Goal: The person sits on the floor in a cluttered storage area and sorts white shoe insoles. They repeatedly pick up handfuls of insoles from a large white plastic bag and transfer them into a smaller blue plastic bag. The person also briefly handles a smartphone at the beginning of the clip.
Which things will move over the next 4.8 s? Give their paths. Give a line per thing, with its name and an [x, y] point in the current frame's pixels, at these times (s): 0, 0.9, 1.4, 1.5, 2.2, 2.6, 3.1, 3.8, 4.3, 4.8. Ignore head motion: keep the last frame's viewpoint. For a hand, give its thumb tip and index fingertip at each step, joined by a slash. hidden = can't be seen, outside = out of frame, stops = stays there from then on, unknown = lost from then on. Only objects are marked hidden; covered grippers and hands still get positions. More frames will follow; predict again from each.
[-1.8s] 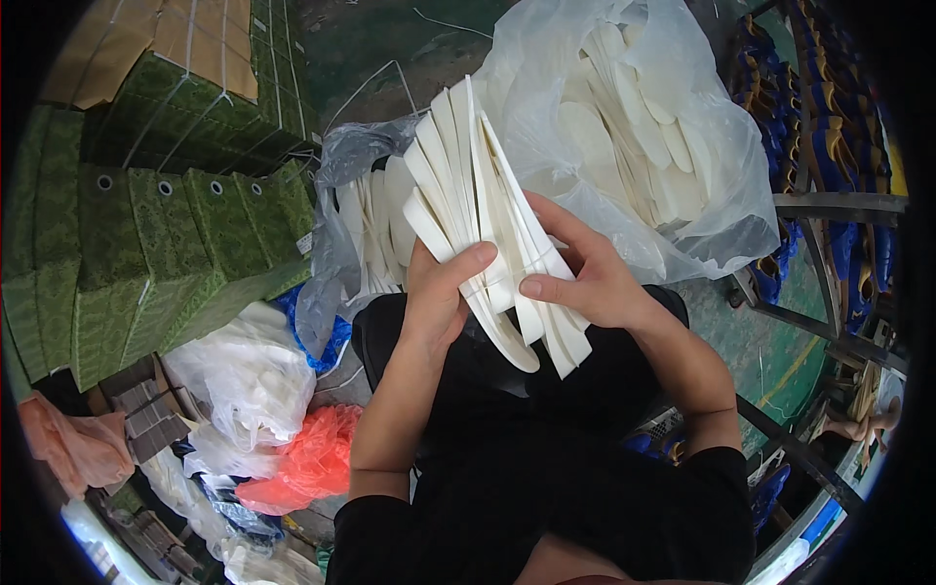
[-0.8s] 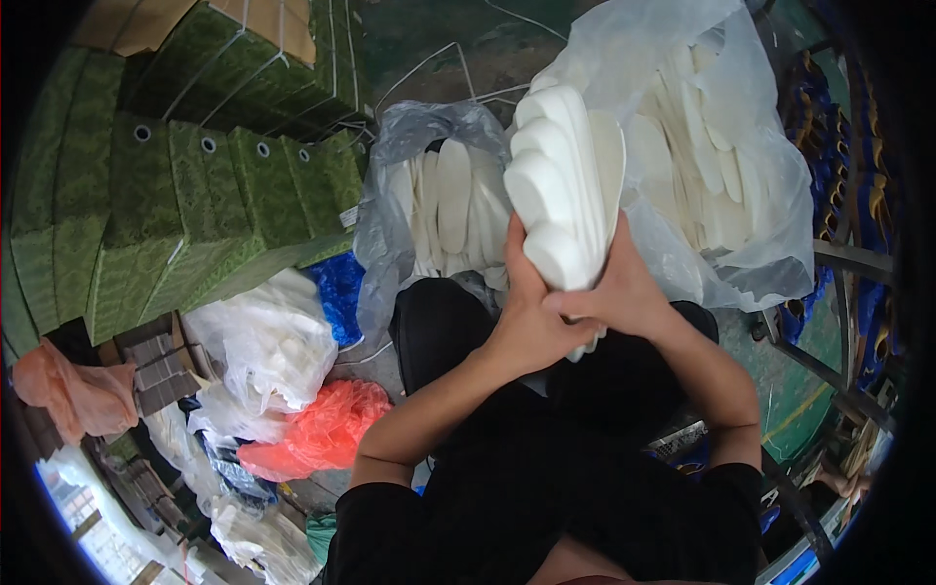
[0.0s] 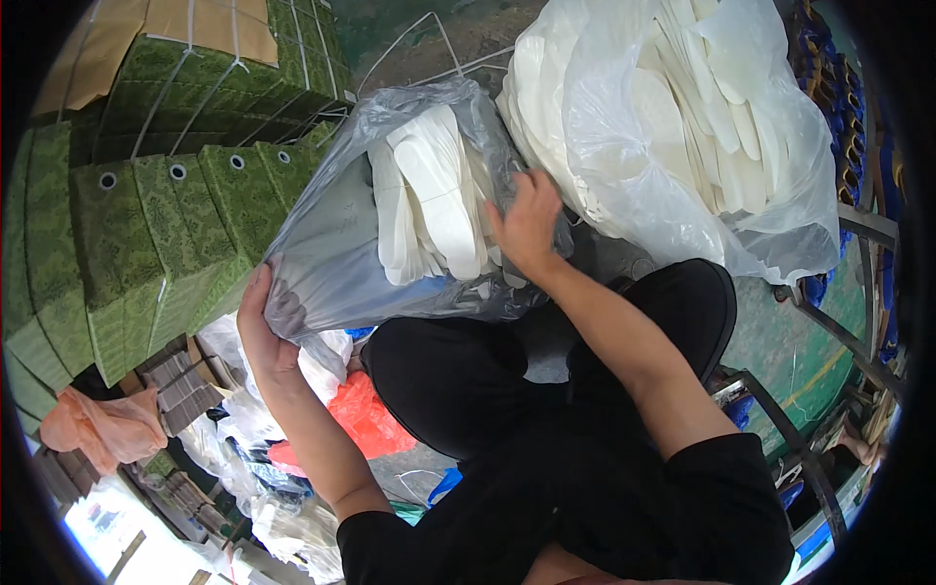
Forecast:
grey translucent plastic bag: [395, 227] hidden hidden hidden outside [375, 572] outside hidden hidden [508, 396]
left hand: [258, 278]/[275, 265] outside/[284, 564] unknown

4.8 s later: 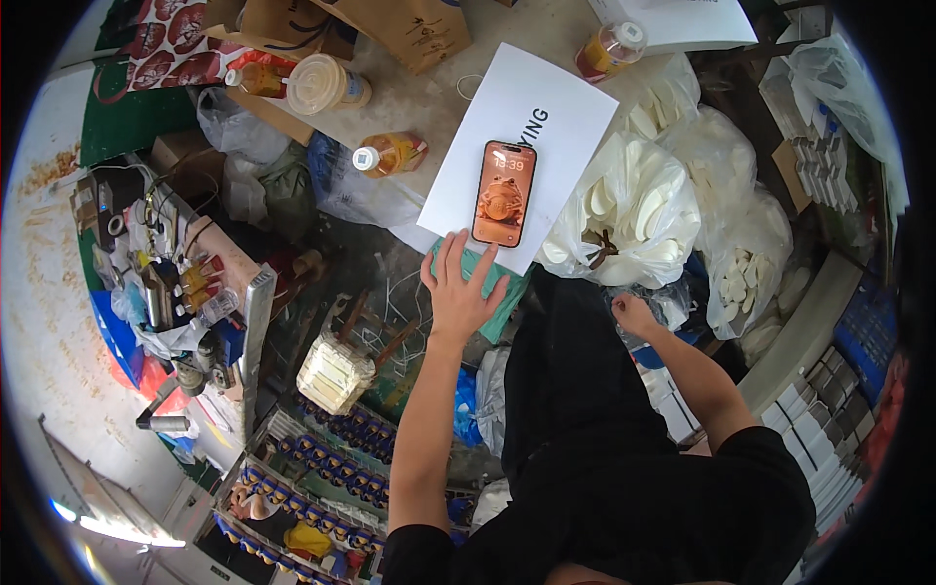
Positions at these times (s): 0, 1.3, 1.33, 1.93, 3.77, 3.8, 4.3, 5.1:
blue plastic bag: [571, 443] [571, 443] [571, 443] [571, 443] [571, 443] [571, 443] [569, 445] [565, 478]
left hand: [503, 276]/[490, 242] [488, 357]/[472, 335] [487, 366]/[472, 346] [477, 391]/[468, 387] [554, 446]/[552, 434] [552, 444]/[550, 434] [568, 402]/[571, 399] [570, 455]/[581, 461]
right hand: [615, 307]/[617, 303] [592, 330]/[600, 327] [586, 338]/[598, 336] [559, 456]/[563, 452] [536, 468]/[529, 464] [540, 464]/[534, 460] [571, 441]/[570, 438] [558, 463]/[555, 465]

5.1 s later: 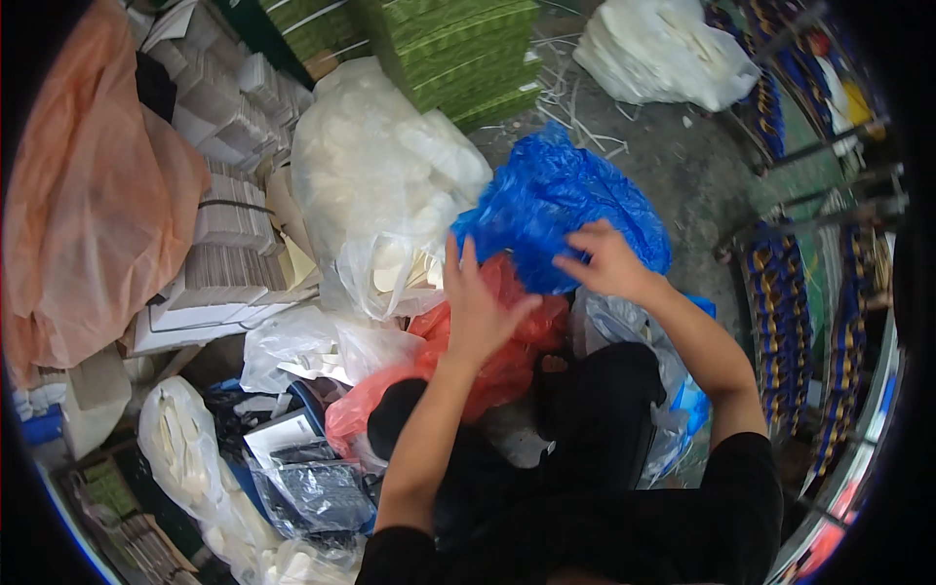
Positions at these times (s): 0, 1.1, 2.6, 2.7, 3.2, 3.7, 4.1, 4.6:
blue plastic bag: [563, 208] [517, 300] [556, 189] stops
large white plastic bag of insoles: [383, 183] [383, 183] [383, 183] [388, 210] [395, 212] [400, 201] [412, 212] [406, 215]
left hand: [516, 291]/[486, 252] [436, 335]/[419, 325] [414, 279]/[392, 256] [372, 299]/[349, 283] [331, 208]/[345, 194] [384, 256]/[368, 244] [421, 202]/[410, 193] [350, 137]/[320, 139]
right hand: [564, 261]/[575, 253] [656, 277]/[664, 254] [530, 207]/[524, 193] [473, 247]/[460, 236] [401, 181]/[400, 159] [447, 228]/[435, 207] [484, 230]/[469, 210] [448, 102]/[442, 96]

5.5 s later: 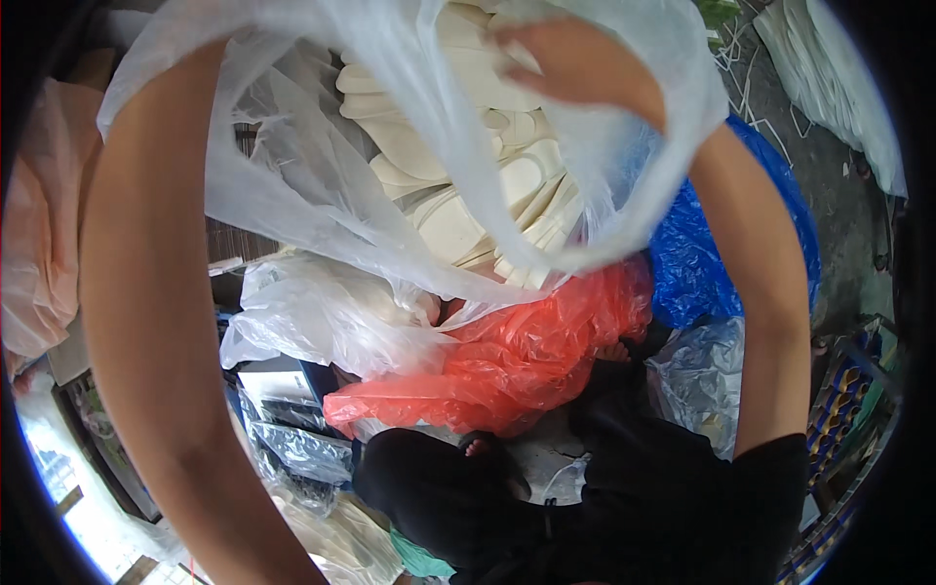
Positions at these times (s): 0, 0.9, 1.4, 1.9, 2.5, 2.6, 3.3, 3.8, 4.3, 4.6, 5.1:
blue plastic bag: [717, 241] [717, 241] [717, 241] [717, 241] [717, 241] [717, 241] [717, 241] [717, 241] [743, 240] stops
large white plastic bag of insoles: [424, 139] [456, 135] [456, 135] [456, 135] [456, 135] [456, 135] [456, 135] [456, 135] [456, 135] [456, 135] [472, 185]
bundle of white insoles: [544, 234] [557, 238] [553, 246] [563, 241] [557, 241] [553, 240] [515, 311] [784, 235] [718, 248] stops
bundle of white insoles: [483, 205] [510, 192] [507, 192] [526, 203] [527, 197] [514, 201] [371, 317] [726, 278] [739, 210] stops
left hand: outside [547, 232]/[538, 218] [492, 226]/[458, 183] [513, 257]/[495, 207] [520, 249]/[492, 194] [507, 234]/[481, 191] [359, 317]/[370, 286] [714, 290]/[712, 262] [714, 228]/[690, 212] [647, 342]/[645, 325] [481, 305]/[481, 291]
right hand: [516, 60]/[505, 18] [605, 220]/[593, 196] [588, 227]/[561, 206] [594, 247]/[575, 225] [587, 242]/[561, 207] [581, 254]/[548, 213] [549, 334]/[538, 304] [758, 250]/[780, 228] [805, 246]/[806, 261] [734, 245]/[731, 232] [503, 178]/[496, 152]

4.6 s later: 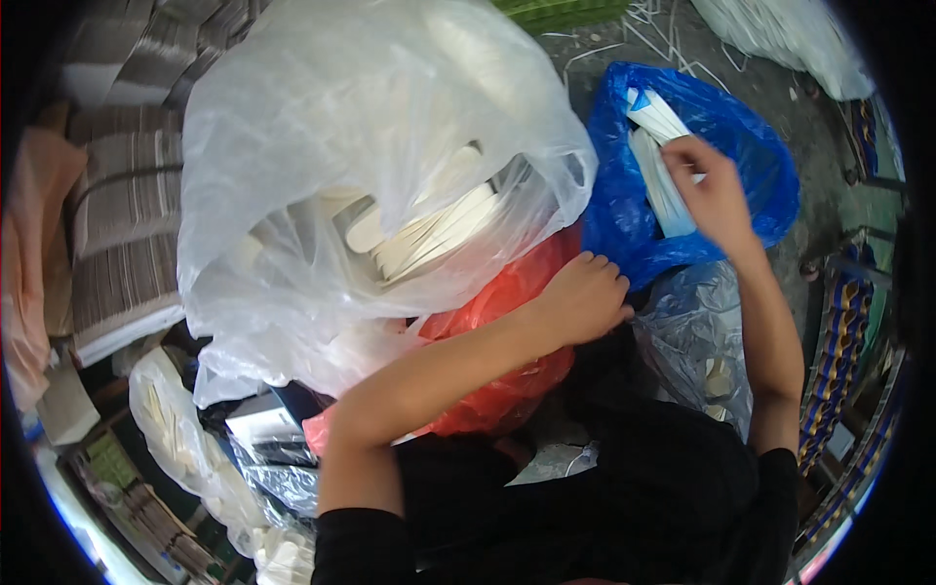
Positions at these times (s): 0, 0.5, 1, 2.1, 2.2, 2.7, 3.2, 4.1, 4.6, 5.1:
blue plastic bag: [687, 168] [687, 168] [687, 168] [687, 168] [687, 168] [687, 168] [687, 168] [672, 182] [685, 174] [667, 173]
large white plastic bag of insoles: [380, 168] [401, 189] [388, 203] stops
bundle of white insoles: [436, 234] [436, 234] [443, 239] [468, 244] [467, 245] [463, 238] [445, 234] [725, 158] stops
bundle of white insoles: [409, 202] [409, 202] [389, 205] [472, 198] [469, 199] [454, 213] [353, 268] [641, 172] [661, 147] [616, 204]
left hand: [619, 301]/[612, 285] [441, 310]/[439, 296] [409, 237]/[403, 229] [441, 237]/[428, 195] [440, 236]/[422, 198] [442, 218]/[416, 198] [352, 242]/[345, 225] [659, 199]/[615, 169] [611, 174]/[591, 114] [592, 270]/[589, 258]
right hand: [678, 174]/[671, 162] [429, 176]/[419, 154] [470, 250]/[450, 213] [485, 246]/[475, 228] [484, 245]/[474, 227] [479, 252]/[461, 212] [455, 244]/[441, 233] [726, 175]/[739, 161] [796, 143]/[798, 153] [600, 216]/[614, 171]

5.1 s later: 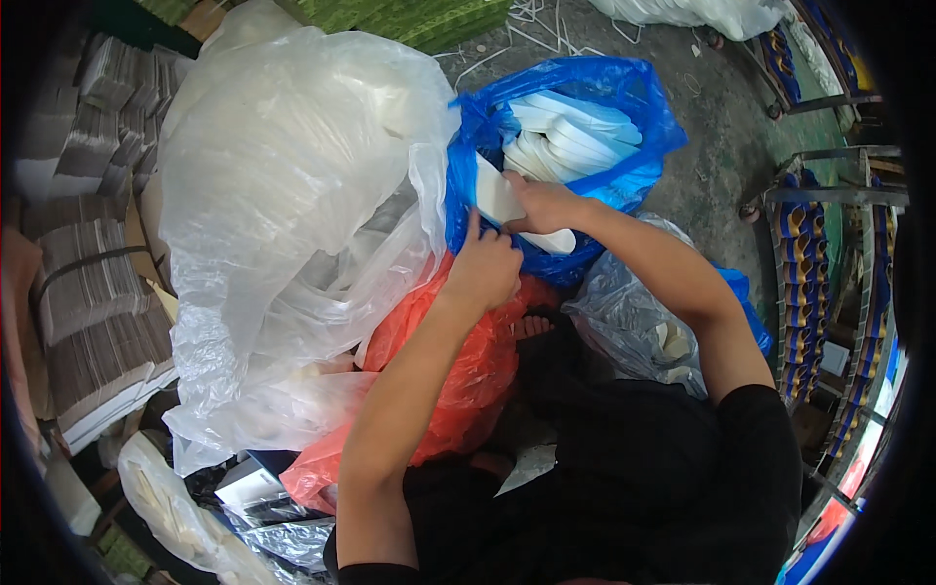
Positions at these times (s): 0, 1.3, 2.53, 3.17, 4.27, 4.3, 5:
blue plastic bag: [563, 161] [588, 138] stops
large white plastic bag of insoles: [300, 212] [275, 211] [296, 194] [268, 150] [259, 236] [255, 241] [252, 176]
stack of white insoles: hidden [313, 102] [361, 142] [451, 302] [576, 150] stops
stack of white insoles: hidden [236, 172] [236, 172] [236, 172] [255, 170] [251, 175] [310, 313]
left hand: [511, 274]/[505, 264] [186, 100]/[198, 114] [259, 24]/[267, 38] [178, 22]/[207, 25] [138, 126]/[124, 103] [129, 135]/[116, 113] [95, 167]/[95, 188]
right hand: [508, 220]/[513, 174] [268, 30]/[288, 5] [404, 172]/[399, 119] [481, 225]/[464, 140] [278, 205]/[260, 150] [280, 206]/[263, 153] [385, 300]/[352, 240]

